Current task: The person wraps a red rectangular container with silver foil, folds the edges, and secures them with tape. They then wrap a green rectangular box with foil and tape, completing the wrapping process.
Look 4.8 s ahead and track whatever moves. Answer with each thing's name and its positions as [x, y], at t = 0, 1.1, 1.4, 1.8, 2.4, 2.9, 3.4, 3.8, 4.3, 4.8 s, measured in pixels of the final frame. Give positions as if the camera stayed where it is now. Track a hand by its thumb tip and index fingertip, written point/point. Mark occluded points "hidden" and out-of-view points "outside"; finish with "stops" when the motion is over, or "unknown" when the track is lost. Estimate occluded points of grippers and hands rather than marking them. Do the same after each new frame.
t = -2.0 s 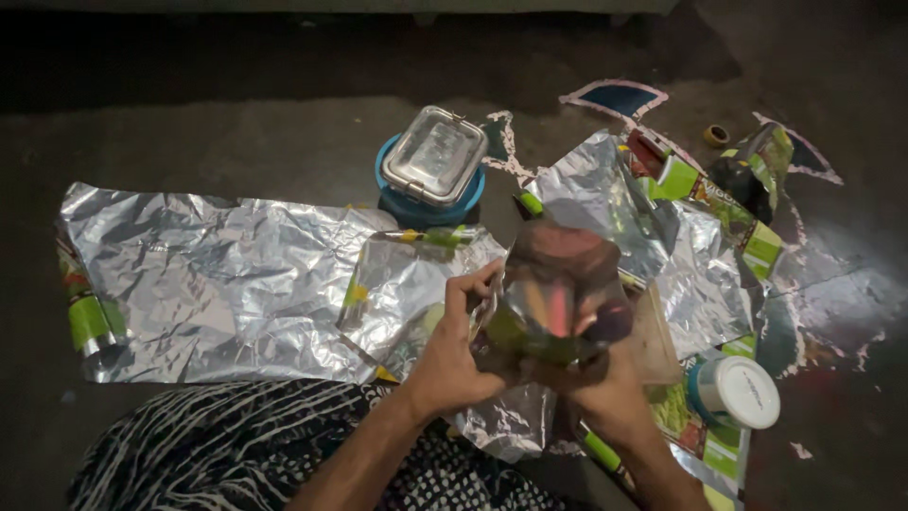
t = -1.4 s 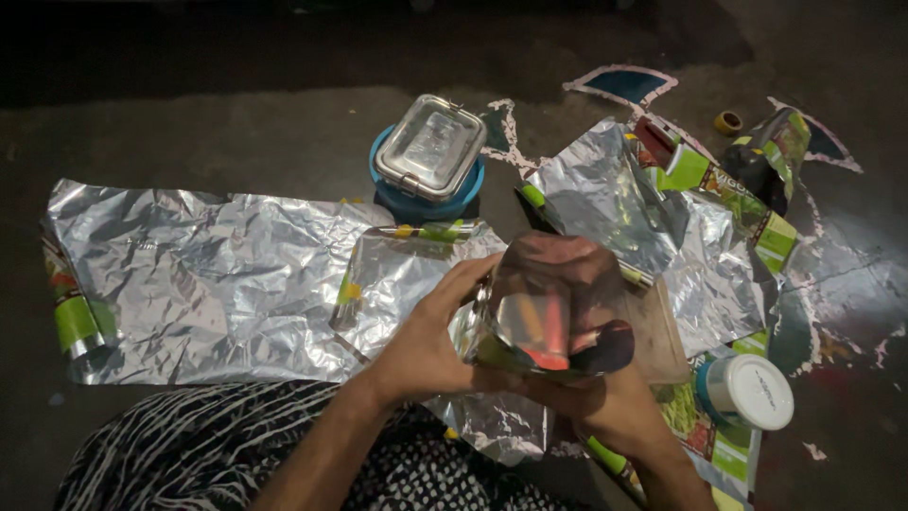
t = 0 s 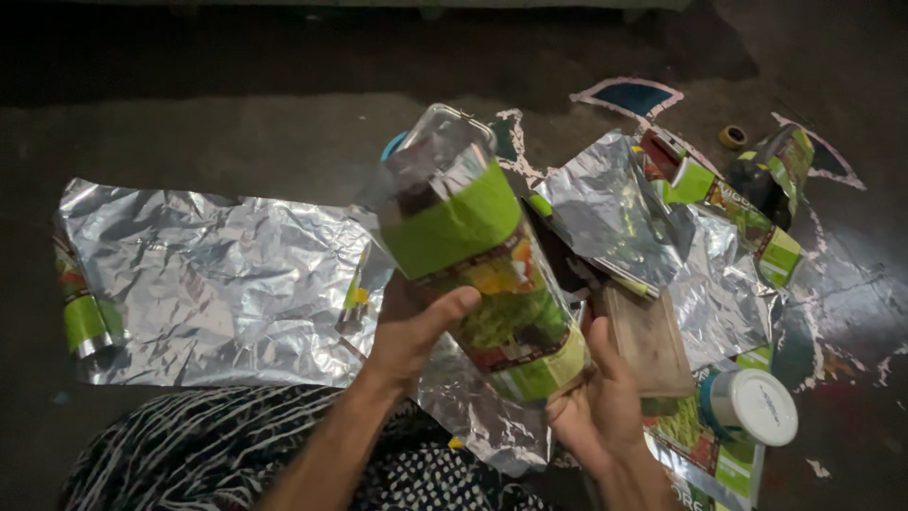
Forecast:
box wrapped in green printed foil: [485, 277] [557, 306] [541, 306] [526, 307] [516, 309] [530, 313] [519, 330] [502, 334] stops
left hand: [471, 300]/[465, 254] [535, 378]/[495, 261] [534, 382]/[494, 260] [532, 378]/[489, 260] [529, 372]/[485, 259] [532, 375]/[492, 257] [518, 398]/[497, 289] [501, 396]/[462, 286] [513, 389]/[474, 270] [485, 344]/[476, 275]
right hand: [605, 318]/[543, 313] [576, 342]/[587, 305] [564, 336]/[568, 299] [564, 344]/[551, 297] [537, 338]/[540, 304] [544, 336]/[563, 284] [540, 373]/[558, 301] [512, 357]/[533, 306] stops

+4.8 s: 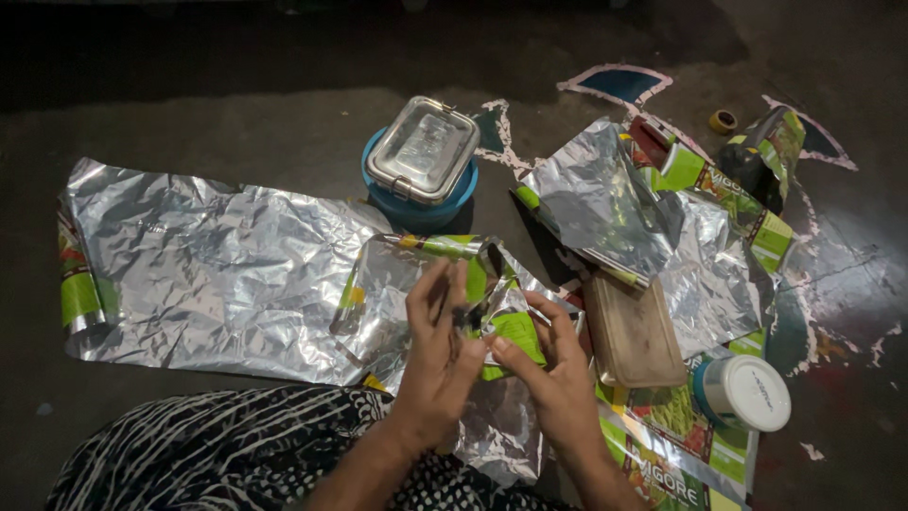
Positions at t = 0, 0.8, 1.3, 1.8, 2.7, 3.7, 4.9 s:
box wrapped in green printed foil: [497, 324] [499, 321] [498, 331] [496, 329] [493, 333] [489, 326] [475, 305]
left hand: [473, 336]/[463, 266] [492, 307]/[470, 248] [503, 310]/[489, 279] [479, 305]/[473, 262] [462, 313]/[477, 295] [474, 401]/[483, 354] [480, 369]/[483, 329]
right hand: [504, 343]/[523, 296] [502, 346]/[523, 295] [502, 350]/[522, 298] [495, 348]/[517, 296] [486, 355]/[512, 295] [495, 359]/[515, 298] [500, 351]/[507, 316]

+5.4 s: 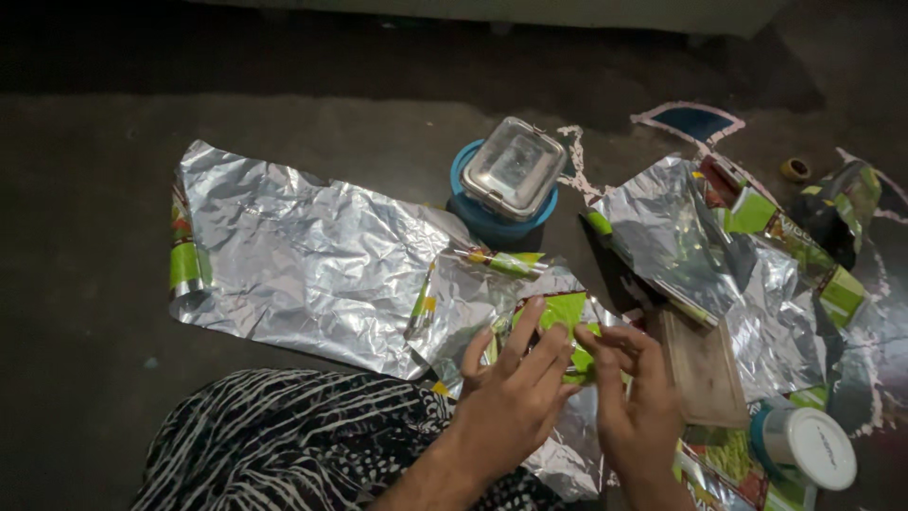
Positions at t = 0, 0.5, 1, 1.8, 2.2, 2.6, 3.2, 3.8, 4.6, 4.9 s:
small foil sheet with yellow tape pieces: [468, 305] [468, 305] [469, 298] [470, 311] [467, 342] [455, 319] [564, 414] [560, 408] [500, 268] [469, 281]
left hand: [574, 389]/[567, 346] [559, 386]/[558, 345] [556, 401]/[558, 346] [551, 391]/[559, 340] [547, 396]/[558, 343] [550, 396]/[559, 347] [559, 349]/[540, 350] [556, 331]/[540, 327] [558, 329]/[541, 335] [568, 324]/[540, 336]
right hand: [603, 352]/[611, 332] [595, 311]/[591, 297] [569, 259]/[573, 260] [586, 268]/[575, 270] [596, 284]/[584, 293] [600, 255]/[597, 241] [609, 258]/[602, 257] [602, 255]/[593, 243] [549, 261]/[544, 226] [536, 242]/[530, 224]

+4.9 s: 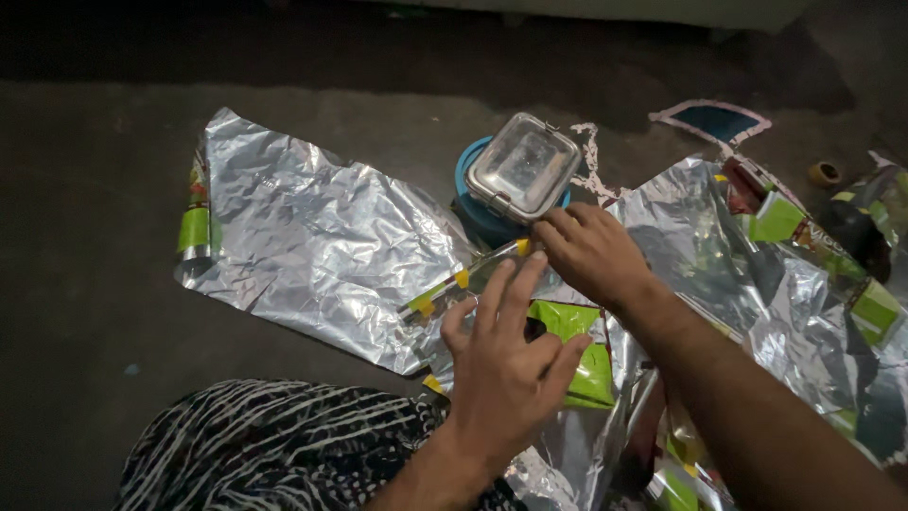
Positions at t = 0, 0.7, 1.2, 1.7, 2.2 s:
box wrapped in green printed foil: [570, 341] [571, 357] stops
small foil sheet with yellow tape pieces: [475, 291] [581, 439] [581, 445] [578, 446] [571, 443]
left hand: [585, 345]/[553, 355] [573, 355]/[548, 271] [584, 363]/[562, 315] [583, 361]/[549, 311] [581, 359]/[545, 315]
right hand: [546, 249]/[541, 230] [590, 289]/[583, 266] [581, 314]/[575, 288] [570, 294]/[568, 290] [574, 278]/[569, 288]

